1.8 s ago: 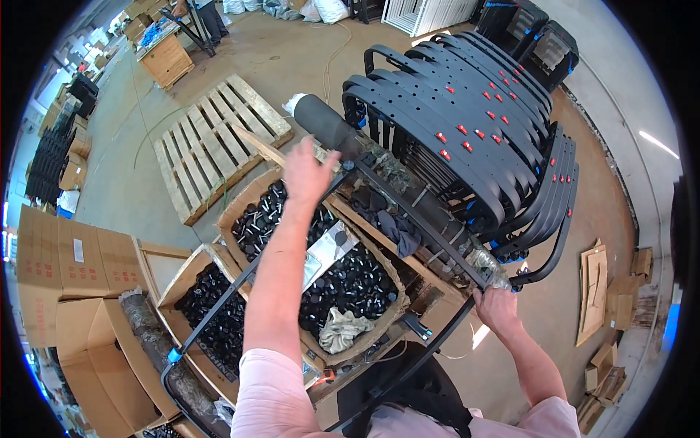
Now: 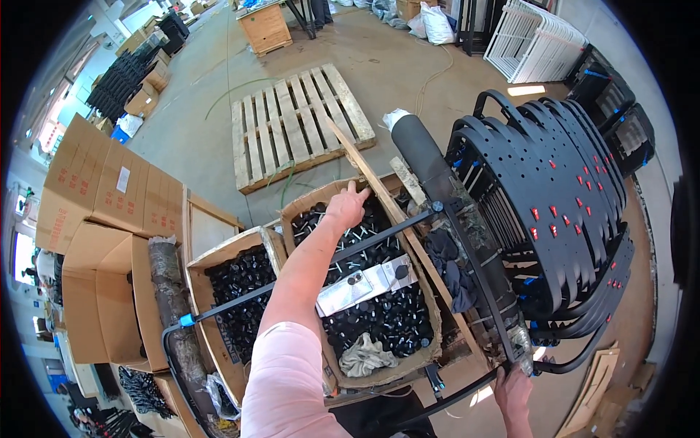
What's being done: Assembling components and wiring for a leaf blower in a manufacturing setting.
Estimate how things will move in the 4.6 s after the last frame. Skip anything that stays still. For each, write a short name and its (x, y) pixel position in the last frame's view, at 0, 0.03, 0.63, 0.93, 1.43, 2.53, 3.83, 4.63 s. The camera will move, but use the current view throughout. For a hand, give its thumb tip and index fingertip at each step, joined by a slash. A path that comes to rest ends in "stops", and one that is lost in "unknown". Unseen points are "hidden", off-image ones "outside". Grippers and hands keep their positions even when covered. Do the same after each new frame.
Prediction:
black tubular metal frame with blue clips: (350, 339) (350, 339) (344, 328) (337, 326) (337, 326) (324, 323) (324, 324) (339, 311)
black round threaded foot: hidden hidden (324, 198) (356, 326) (279, 349) (270, 284) (266, 290) (269, 291)
black round threaded foot: hidden hidden (320, 201) (352, 322) (279, 379) outside (355, 433) (363, 427)
left hand: (359, 211)/(363, 194) (358, 210)/(363, 194) (331, 196)/(330, 191) (356, 319)/(360, 307) (277, 380)/(289, 376) outside/(311, 437) outside/(363, 433) (368, 435)/(369, 426)
right hand: (502, 371)/(514, 369) (501, 370)/(513, 368) (503, 362)/(514, 359) (391, 352)/(385, 326) (303, 336)/(301, 320) (271, 270)/(288, 263) (266, 268)/(280, 252) (278, 266)/(281, 251)

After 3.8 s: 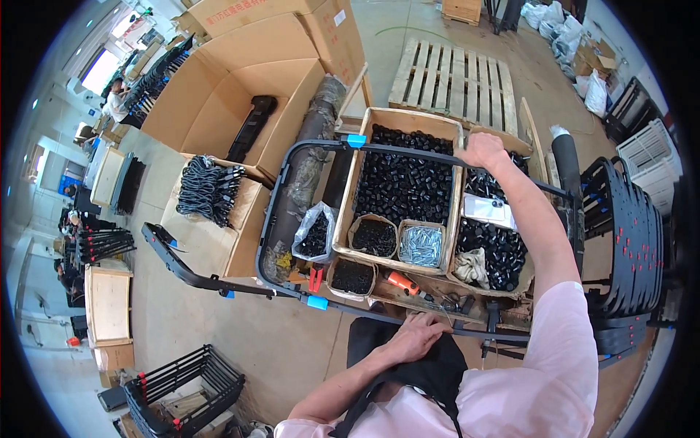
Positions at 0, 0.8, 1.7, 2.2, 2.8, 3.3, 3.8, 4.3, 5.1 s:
black tubular metal frame with blue clips: (421, 241) (439, 240) (444, 237) (442, 237) (443, 235) (432, 226) (425, 219) (417, 215) (426, 222)
black round threaded foot: (468, 160) (472, 162) (482, 162) (474, 163) (476, 162) (466, 163) (474, 167) (439, 166) (439, 166)
black round threaded foot: (443, 325) (450, 325) (449, 323) (456, 330) (451, 328) (457, 328) hidden hidden hidden
bundled black power cord: hidden hidden hidden hidden hidden hidden hidden (205, 215) (183, 199)
left hand: (442, 337)/(449, 329) (450, 335)/(456, 326) (447, 336)/(456, 320) (451, 335)/(460, 329) (444, 337)/(455, 324) (456, 335)/(459, 324) (408, 303)/(412, 284) (208, 210)/(211, 212) (179, 188)/(186, 188)
right hand: (467, 150)/(479, 149) (478, 155)/(483, 149) (487, 152)/(486, 151) (483, 153)/(484, 153) (488, 156)/(489, 155) (469, 154)/(472, 153) (470, 159)/(475, 146) (452, 298)/(454, 280) (448, 331)/(471, 329)

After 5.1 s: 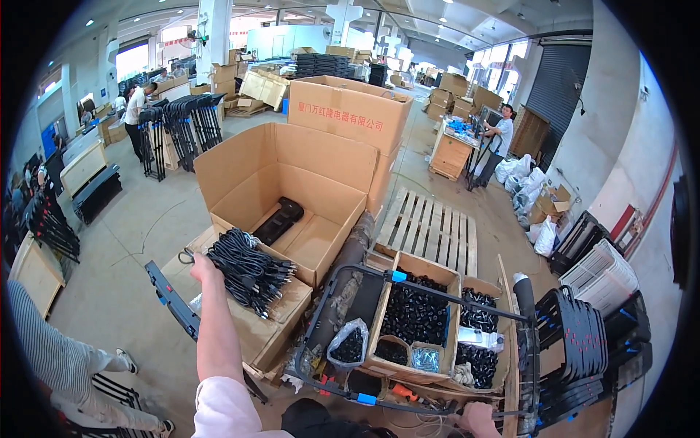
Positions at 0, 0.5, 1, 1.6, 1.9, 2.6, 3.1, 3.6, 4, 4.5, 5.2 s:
bundled black power cord: (200, 264) (192, 232) (161, 194) (365, 373) (386, 391) (390, 390) (390, 390) (395, 395) (394, 401) (390, 407) (427, 424)
left hand: (200, 250)/(207, 255) (187, 218)/(194, 223) (157, 175)/(164, 183) (379, 369)/(374, 371) (389, 398)/(380, 392) (391, 399)/(382, 393) (390, 397)/(380, 394) (392, 406)/(386, 402) (395, 399)/(390, 412) (390, 405)/(383, 419) (356, 420)/(355, 401)
right hand: (451, 418)/(469, 414) (459, 415)/(472, 415) (458, 409)/(471, 409) (466, 420)/(469, 419) (462, 424)/(467, 421) (467, 422)/(469, 418) (460, 418)/(464, 409) (433, 388)/(423, 392) (451, 348)/(441, 349) (492, 326)/(484, 325) (429, 425)/(414, 419)

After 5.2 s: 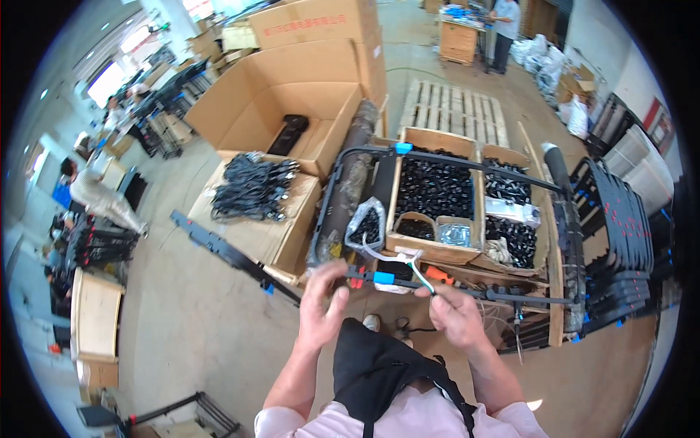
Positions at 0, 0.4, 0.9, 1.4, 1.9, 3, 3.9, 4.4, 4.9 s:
bundled black power cord: (435, 298) (410, 326) (391, 325) (377, 319) (359, 322) (350, 306) (356, 300) (351, 304) (346, 300)
left hand: (355, 296)/(350, 273) (374, 315)/(375, 302) (373, 311)/(370, 302) (355, 304)/(356, 297) (353, 301)/(364, 300) (344, 277)/(350, 287) (353, 296)/(361, 296) (358, 303)/(360, 312) (348, 299)/(352, 310)
right hand: (436, 299)/(420, 292) (412, 333)/(404, 320) (396, 329)/(393, 318) (381, 325)/(377, 314) (365, 327)/(362, 321) (350, 303)/(352, 299) (356, 282)/(353, 288) (363, 258)/(374, 258) (353, 263)/(357, 268)

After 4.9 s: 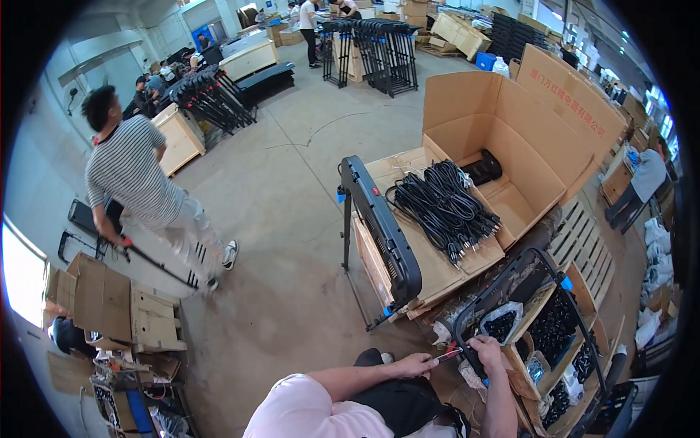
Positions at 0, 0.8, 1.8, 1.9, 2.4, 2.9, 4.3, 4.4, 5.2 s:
bundled black power cord: (433, 361) (428, 359) (430, 358) (430, 358) (431, 361) (432, 362) (455, 341) (455, 341) (443, 361)
left hand: (438, 363)/(429, 372) (427, 362)/(422, 366) (427, 361)/(425, 365) (425, 363)/(423, 366) (428, 366)/(425, 369) (425, 368)/(420, 375) (445, 353)/(442, 358) stops
right hand: (469, 342)/(466, 346) (466, 345)/(467, 342) (479, 340)/(474, 359) (475, 341)/(470, 360) (465, 340)/(461, 346) (468, 333)/(463, 340) (478, 306)/(475, 318) (478, 304)/(476, 315) (508, 317)/(506, 318)

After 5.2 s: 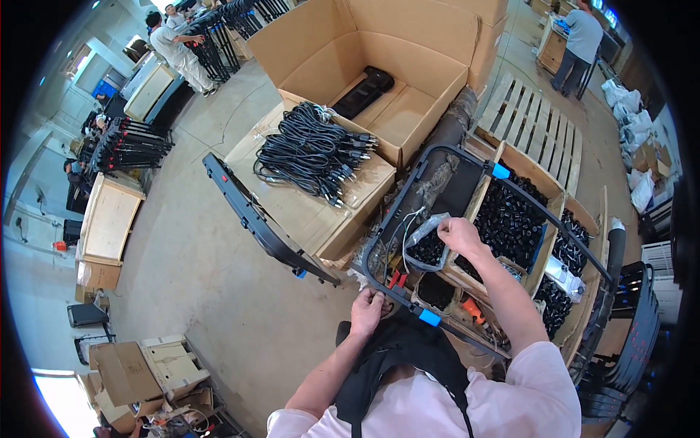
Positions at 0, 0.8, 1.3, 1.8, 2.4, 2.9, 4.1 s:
small black cord clip: hidden (440, 229) (415, 337) (406, 348) (398, 305) (390, 299) (375, 292)
right hand: (442, 233)/(443, 234) (440, 227)/(441, 227) (417, 339)/(414, 336) (406, 355)/(405, 349) (401, 306)/(399, 307) (392, 296)/(389, 294) (380, 297)/(381, 290)

